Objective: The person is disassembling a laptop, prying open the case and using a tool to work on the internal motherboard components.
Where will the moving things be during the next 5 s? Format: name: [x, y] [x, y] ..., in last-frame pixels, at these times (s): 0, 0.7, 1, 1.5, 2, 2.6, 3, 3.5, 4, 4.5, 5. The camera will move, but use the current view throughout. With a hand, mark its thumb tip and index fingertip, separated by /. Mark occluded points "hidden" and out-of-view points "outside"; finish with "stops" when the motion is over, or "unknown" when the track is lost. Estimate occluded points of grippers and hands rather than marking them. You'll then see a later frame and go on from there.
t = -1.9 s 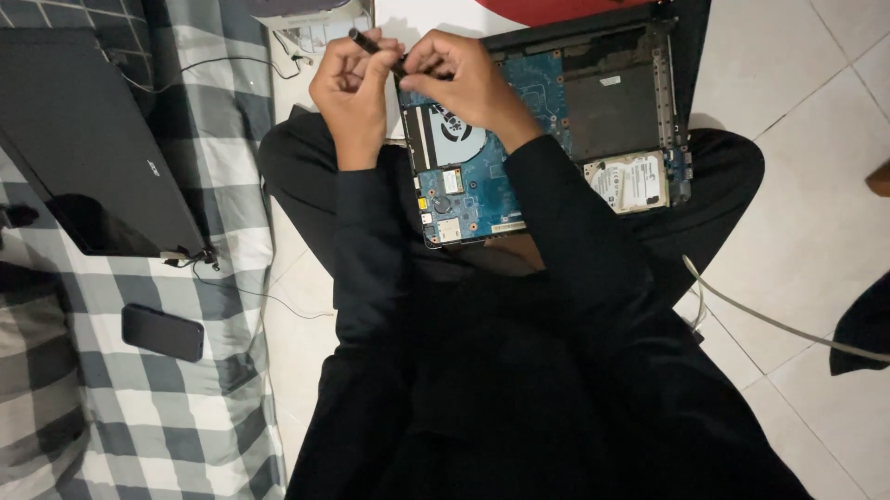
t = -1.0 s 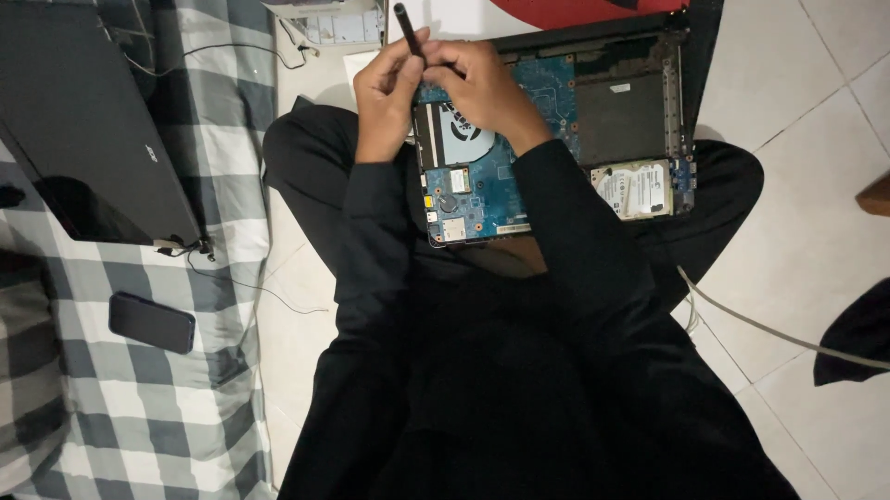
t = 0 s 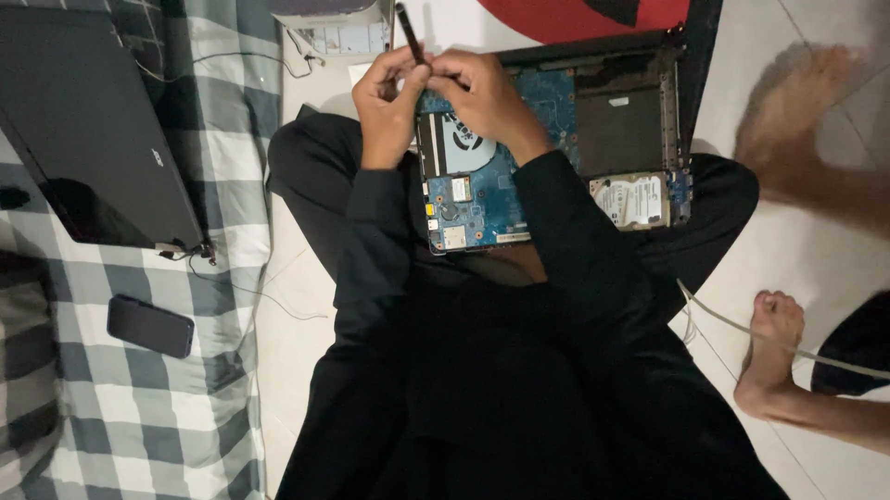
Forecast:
black precision screwdriver: [414, 44] [420, 35] [429, 34] [439, 7] [428, 14] [431, 6] [433, 6] [437, 5] [440, 11] [431, 31] [439, 38]
left hand: [425, 68]/[422, 50] [389, 64]/[401, 56] [426, 101]/[425, 87] [431, 95]/[427, 87] [431, 93]/[420, 84] [425, 91]/[421, 82] [427, 93]/[426, 78] [425, 93]/[423, 88] [427, 86]/[423, 77] [422, 81]/[414, 89] [416, 90]/[411, 81]
right hand: [422, 76]/[411, 76] [423, 74]/[414, 70] [426, 69]/[422, 57] [429, 62]/[426, 52] [421, 64]/[416, 56] [421, 60]/[418, 47] [431, 50]/[431, 36] [433, 53]/[433, 56] [447, 57]/[441, 36] [464, 65]/[449, 51] [467, 69]/[452, 50]

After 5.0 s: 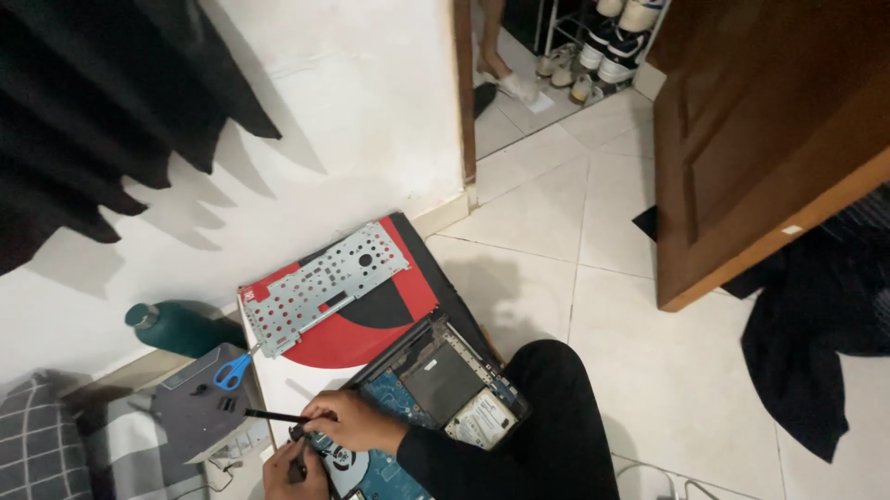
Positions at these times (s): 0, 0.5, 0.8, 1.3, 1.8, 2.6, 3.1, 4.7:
left hand: [306, 444]/[300, 440] [307, 443]/[306, 444] [307, 443]/[306, 444] [309, 440]/[307, 445] [308, 434]/[308, 443] [306, 442]/[303, 446] [312, 444]/[310, 437] [154, 448]/[134, 459]
right hand: [309, 424]/[299, 416] [305, 425]/[300, 418] [304, 425]/[300, 416] [305, 424]/[299, 415] [308, 424]/[303, 413] [306, 431]/[302, 421] [303, 430]/[302, 424] outside

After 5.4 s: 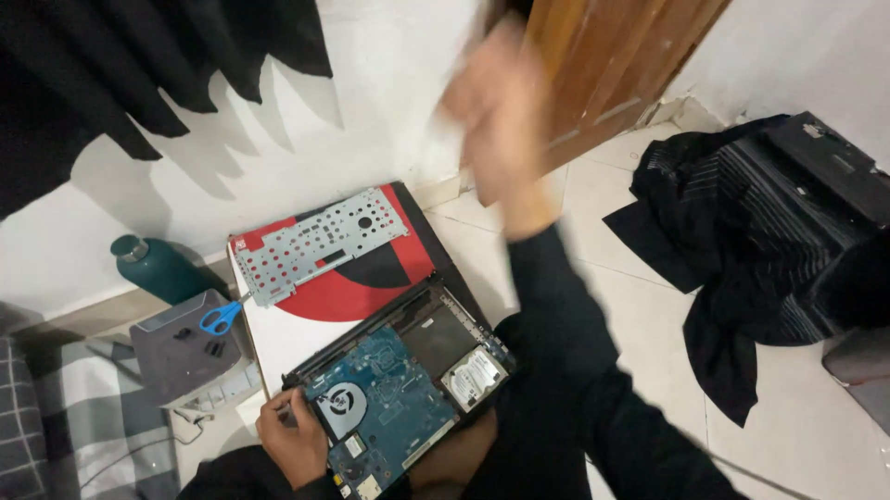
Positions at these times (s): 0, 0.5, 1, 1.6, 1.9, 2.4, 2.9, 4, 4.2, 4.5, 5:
black precision screwdriver: hidden [454, 100] [448, 246] [462, 249] [469, 251] [481, 253] [480, 251] [478, 254] [479, 253] [479, 252] [493, 250]
open laptop base with blue motherboard: [400, 389] [405, 389] [405, 372] stops
left hand: [295, 395]/[296, 392] [300, 394]/[295, 394] [289, 386]/[282, 386] outside outside [130, 366]/[111, 361] [150, 354]/[140, 337] [137, 358]/[125, 345] [138, 360]/[124, 347] [129, 364]/[118, 349] [128, 401]/[127, 386]
right hand: [487, 55]/[502, 88] [467, 137]/[474, 153] [458, 263]/[457, 264] [493, 264]/[488, 264] [490, 260]/[500, 270] [483, 267]/[480, 269] [482, 264]/[479, 267] [480, 265]/[478, 268] [481, 265]/[478, 269] [482, 265]/[479, 268] [487, 266]/[487, 270]

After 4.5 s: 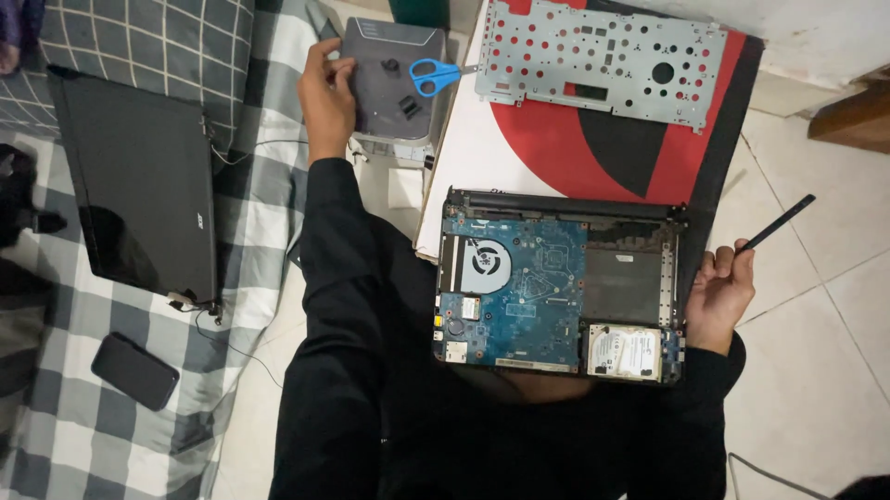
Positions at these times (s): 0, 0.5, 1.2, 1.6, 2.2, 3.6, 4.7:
black precision screwdriver: [765, 232] [797, 253] [540, 293] [510, 288] [506, 292] [502, 288] [498, 294]
open laptop base with blue motherboard: [560, 286] [560, 286] [564, 279] [565, 276] [564, 276] [575, 307] [575, 307]
left hand: [339, 67]/[338, 43] [327, 123]/[334, 107] [470, 323]/[455, 286] [474, 302]/[464, 277] [475, 301]/[469, 283] [498, 315]/[514, 278] [510, 312]/[484, 314]
right hand: [748, 248]/[740, 247] [762, 261]/[754, 264] [500, 306]/[506, 297] [489, 303]/[491, 291] [481, 302]/[480, 297] [495, 299]/[477, 292] [488, 305]/[491, 299]

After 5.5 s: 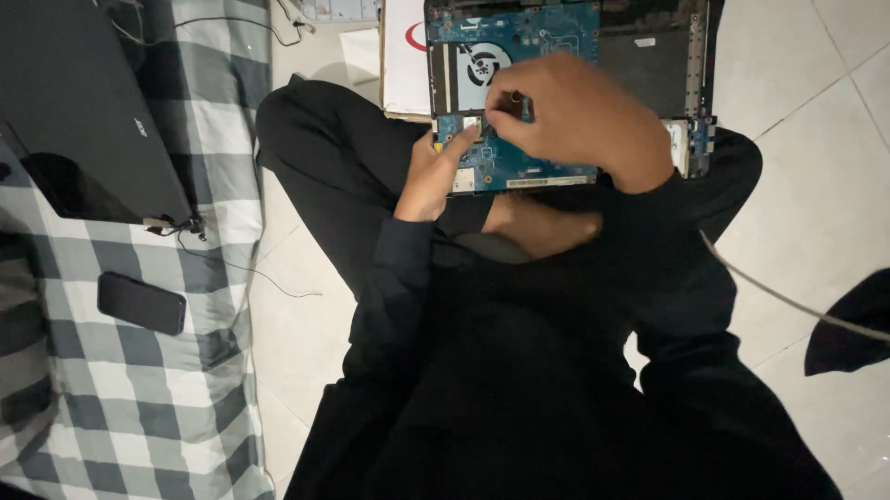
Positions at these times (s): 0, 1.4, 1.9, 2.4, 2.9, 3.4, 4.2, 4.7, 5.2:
right hand: [489, 115]/[492, 121] [473, 129]/[476, 126] [480, 111]/[475, 139] [484, 110]/[477, 134] [475, 112]/[466, 138] [481, 111]/[481, 132] [476, 102]/[467, 130] [491, 103]/[489, 131] [474, 112]/[464, 144]

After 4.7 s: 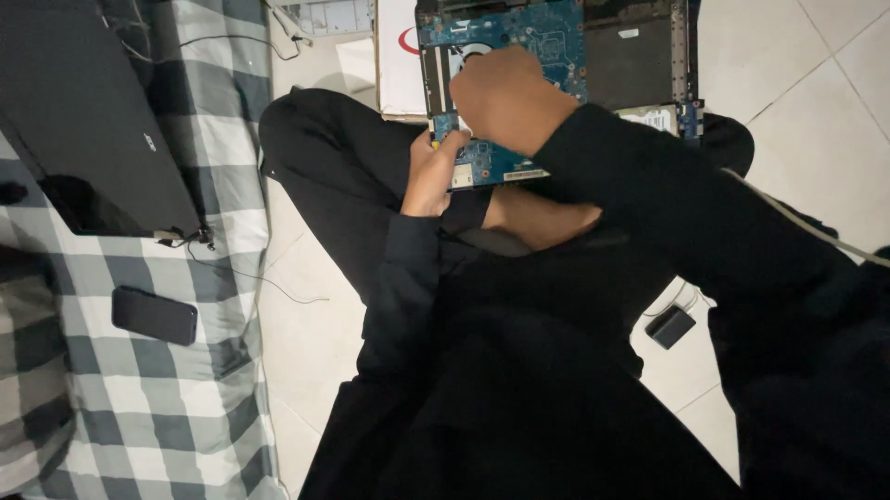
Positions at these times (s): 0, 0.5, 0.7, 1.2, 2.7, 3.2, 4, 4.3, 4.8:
black precision screwdriver: hidden hidden hidden [536, 95] [548, 140] [532, 152] [530, 177] [477, 166] [469, 126]
open laptop base with blue motherboard: [558, 83] [558, 90] [557, 87] [558, 76] [565, 68] [563, 67] [563, 68] [562, 66] [556, 36]
left hand: [466, 130]/[465, 136] [461, 130]/[463, 118] [463, 129]/[453, 112] [455, 140]/[446, 118] [463, 130]/[465, 120] [462, 131]/[465, 117] [463, 130]/[464, 118] [461, 130]/[460, 118] [487, 181]/[488, 158]
right hand: [483, 96]/[482, 122] [467, 106]/[458, 137] [467, 106]/[462, 136] [537, 102]/[529, 97] [538, 140]/[526, 154] [523, 151]/[512, 156] [511, 170]/[507, 185] [451, 164]/[465, 160] [451, 131]/[460, 142]

